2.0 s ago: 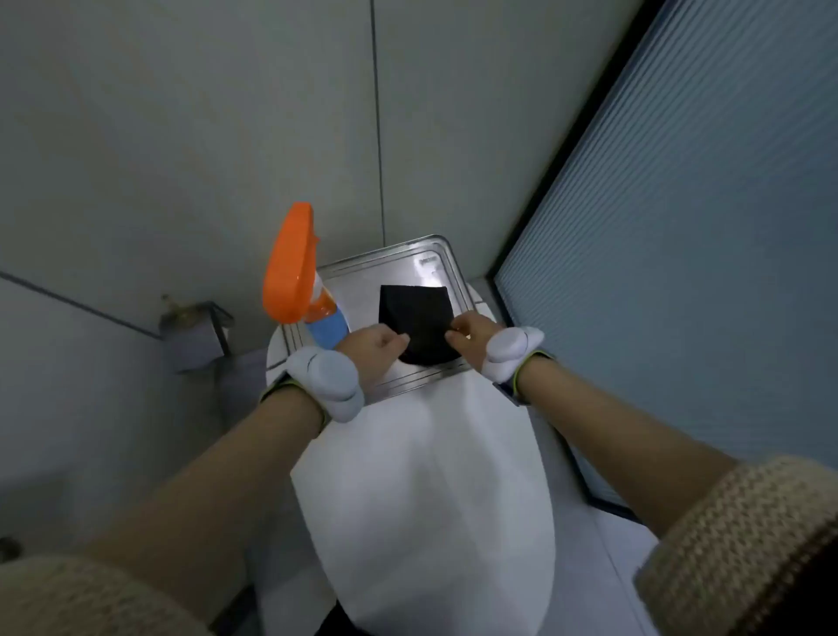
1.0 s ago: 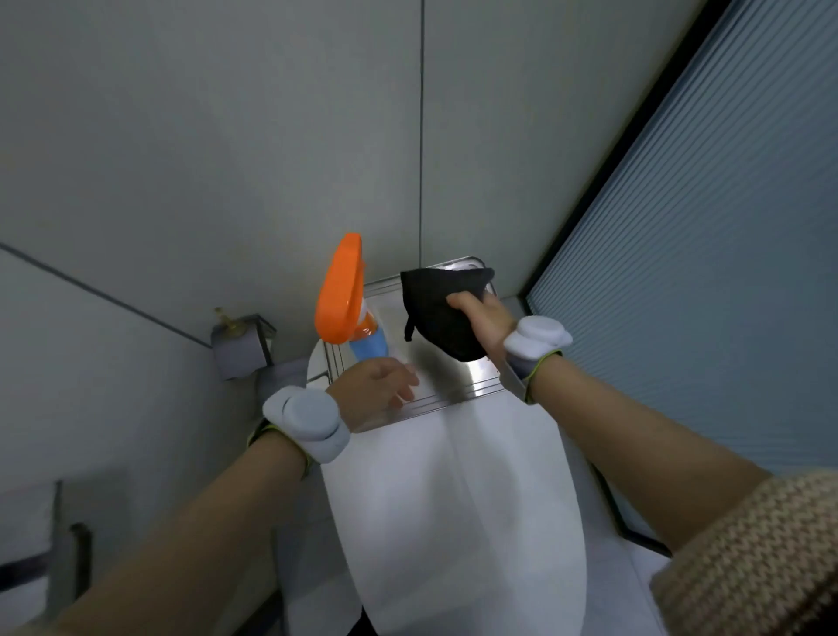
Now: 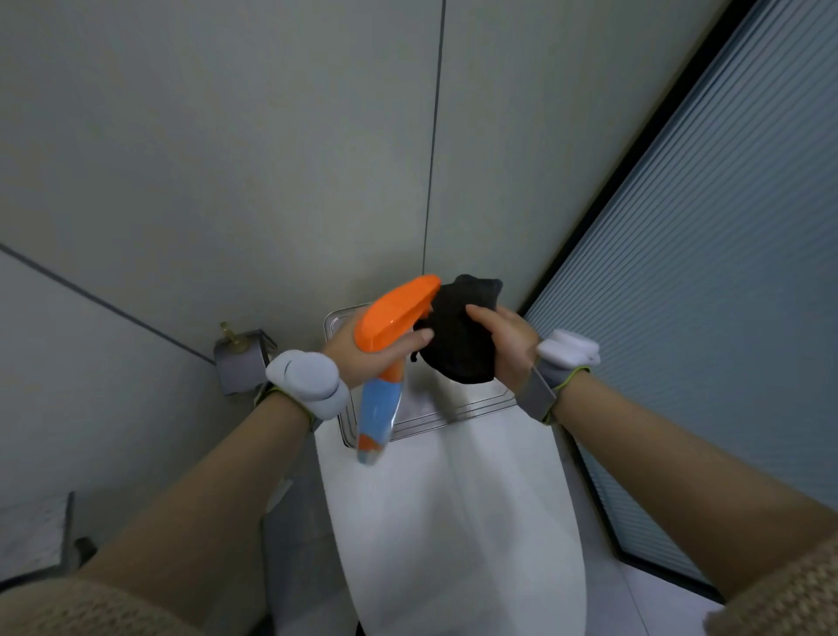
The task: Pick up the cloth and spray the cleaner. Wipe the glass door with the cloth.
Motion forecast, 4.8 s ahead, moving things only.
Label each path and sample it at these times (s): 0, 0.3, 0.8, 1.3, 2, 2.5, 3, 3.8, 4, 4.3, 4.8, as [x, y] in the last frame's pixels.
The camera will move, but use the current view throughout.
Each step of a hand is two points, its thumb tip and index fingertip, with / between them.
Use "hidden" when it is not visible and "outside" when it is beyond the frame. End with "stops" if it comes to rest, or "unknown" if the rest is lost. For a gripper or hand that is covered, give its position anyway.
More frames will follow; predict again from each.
black cloth: [461, 329] [462, 332] [464, 333] [453, 338] [463, 325] [669, 227] hidden hidden hidden hidden hidden
orange and blue spray bottle: [388, 365] [382, 415] [380, 389] [373, 330] [374, 338] [374, 338] hidden hidden hidden hidden hidden
left hand: [428, 332]/[424, 305] [437, 354]/[425, 361] [433, 340]/[425, 327] [400, 328]/[375, 268] [390, 354]/[333, 271] [489, 196]/[464, 142] unknown
right hand: [464, 310]/[455, 303] [467, 311]/[459, 308] [468, 312]/[461, 310] [461, 317]/[453, 313] [473, 300]/[467, 294] [746, 154]/[684, 145] unknown

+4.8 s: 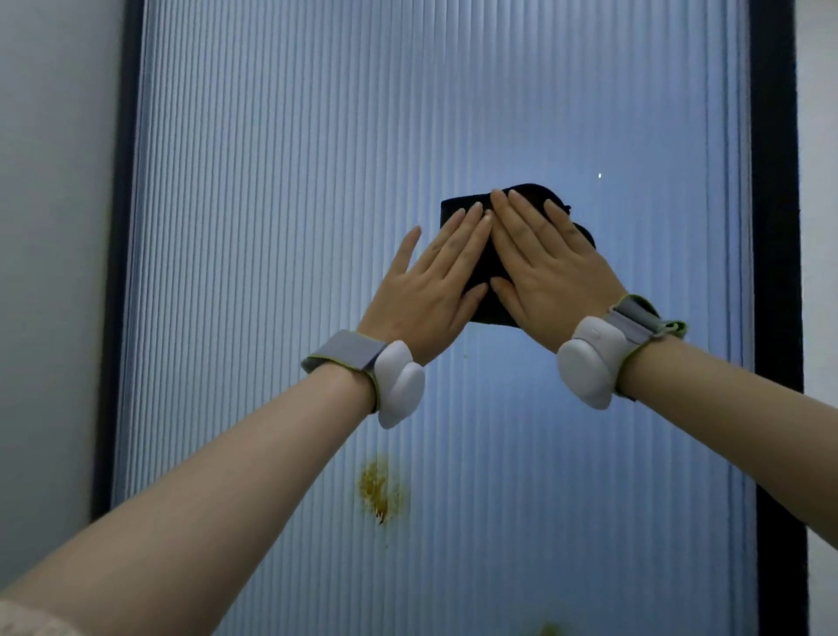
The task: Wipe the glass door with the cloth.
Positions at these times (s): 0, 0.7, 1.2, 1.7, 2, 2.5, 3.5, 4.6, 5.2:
black cloth: [511, 253] [419, 253] [426, 324] [530, 335] [636, 351] [615, 424] [389, 376] [419, 446] [638, 478]
left hand: [480, 281]/[479, 218] [396, 280]/[386, 226] [399, 352]/[389, 295] [499, 362]/[489, 298] [593, 375]/[586, 306] [573, 446]/[566, 378] [369, 407]/[353, 350] [395, 473]/[379, 413] [598, 502]/[582, 430]
right hand: [493, 267]/[493, 205] [404, 266]/[396, 206] [408, 335]/[402, 274] [518, 346]/[517, 287] [617, 361]/[622, 297] [599, 433]/[603, 367] [373, 391]/[363, 332] [411, 459]/[402, 403] [627, 483]/[624, 412]

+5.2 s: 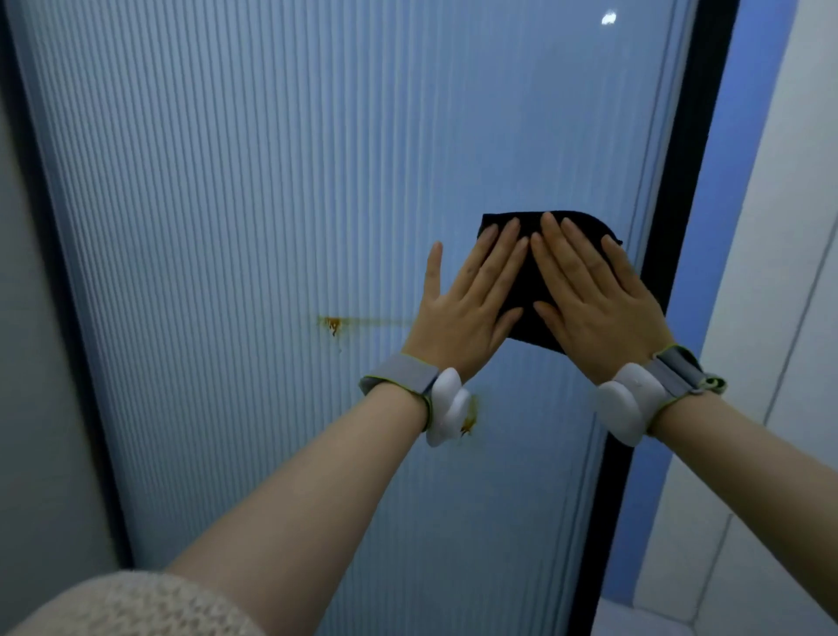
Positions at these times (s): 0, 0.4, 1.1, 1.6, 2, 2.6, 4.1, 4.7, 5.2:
black cloth: [550, 279] [552, 301] [457, 318] [353, 310] [315, 306] [344, 353] [537, 408] [429, 391] [326, 368]
left hand: [516, 302]/[511, 244] [513, 323]/[510, 266] [429, 340]/[419, 285] [337, 340]/[315, 287] [303, 334]/[277, 286] [329, 378]/[308, 330] [501, 425]/[501, 371] [406, 412]/[395, 356] [317, 394]/[292, 346]
right hand: [541, 284]/[546, 222] [539, 310]/[546, 252] [449, 327]/[446, 275] [347, 326]/[333, 279] [305, 320]/[285, 271] [344, 368]/[322, 326] [530, 418]/[524, 369] [432, 399]/[417, 352] [324, 383]/[308, 341]

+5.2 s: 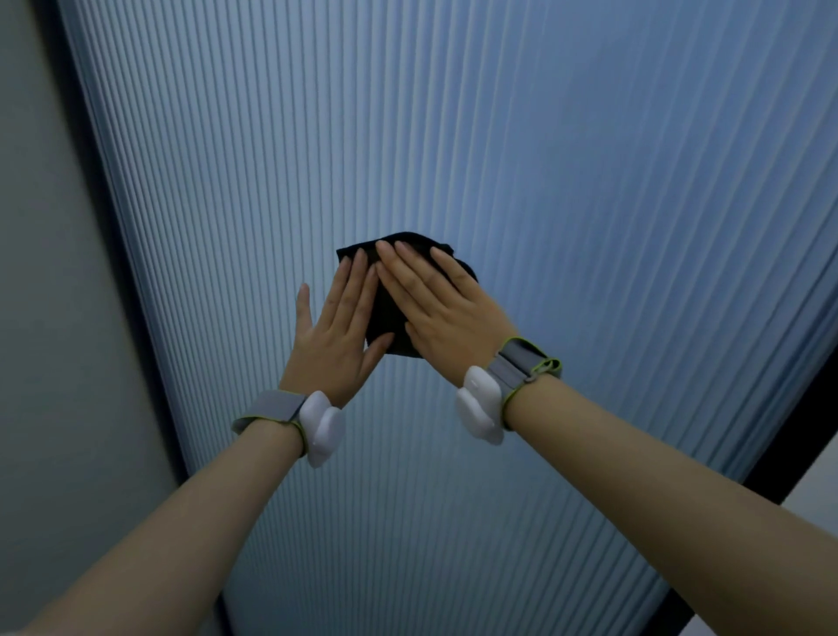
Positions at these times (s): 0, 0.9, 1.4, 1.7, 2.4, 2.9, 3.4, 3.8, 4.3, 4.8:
black cloth: [406, 294] [439, 368] [571, 397] [643, 412] [609, 456] [552, 437] [447, 401] [399, 391] [418, 450] [456, 479]
left hand: [392, 324]/[363, 264] [416, 392]/[405, 329] [535, 415]/[535, 352] [596, 427]/[603, 364] [567, 470]/[580, 415] [514, 455]/[519, 395] [420, 423]/[411, 365] [380, 418]/[364, 364] [398, 479]/[387, 423] [440, 511]/[429, 449]
right hand: [405, 312]/[386, 258] [450, 387]/[420, 341] [586, 409]/[571, 355] [656, 425]/[644, 365] [620, 471]/[603, 420] [567, 451]/[545, 400] [465, 410]/[434, 369] [410, 411]/[378, 371] [429, 474]/[408, 431] [488, 498]/[458, 457]

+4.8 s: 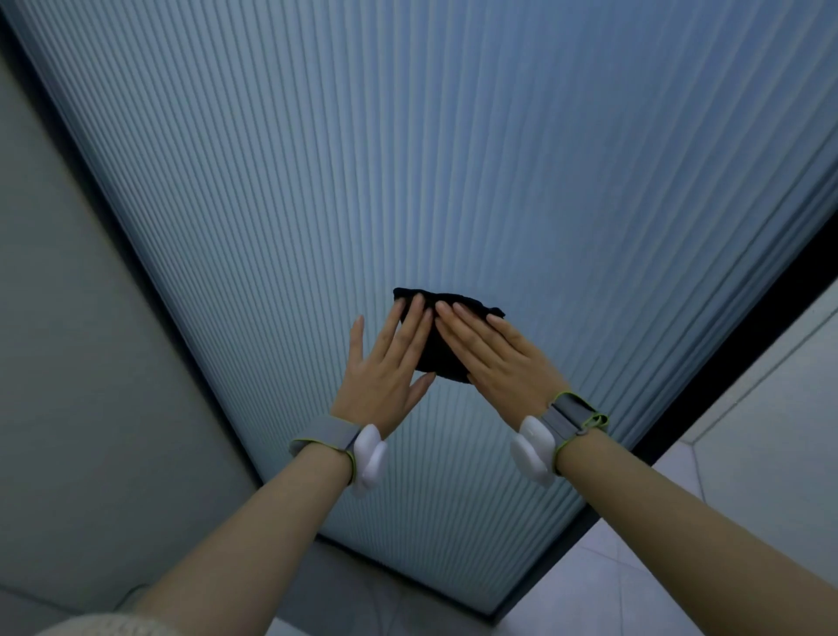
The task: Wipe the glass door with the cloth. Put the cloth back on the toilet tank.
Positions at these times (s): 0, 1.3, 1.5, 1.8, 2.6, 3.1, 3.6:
black cloth: [448, 334] [507, 405] [466, 391] [414, 361] [306, 477] [173, 615] outside
left hand: [432, 364]/[419, 307] [469, 398]/[462, 370] [437, 373]/[431, 376] [387, 346]/[390, 357] [306, 460]/[309, 445] [152, 602]/[157, 579] outside
right hand: [481, 352]/[449, 311] [532, 423]/[497, 384] [491, 403]/[457, 372] [432, 384]/[398, 351] [321, 460]/[343, 422] [201, 577]/[190, 600] outside/[182, 630]

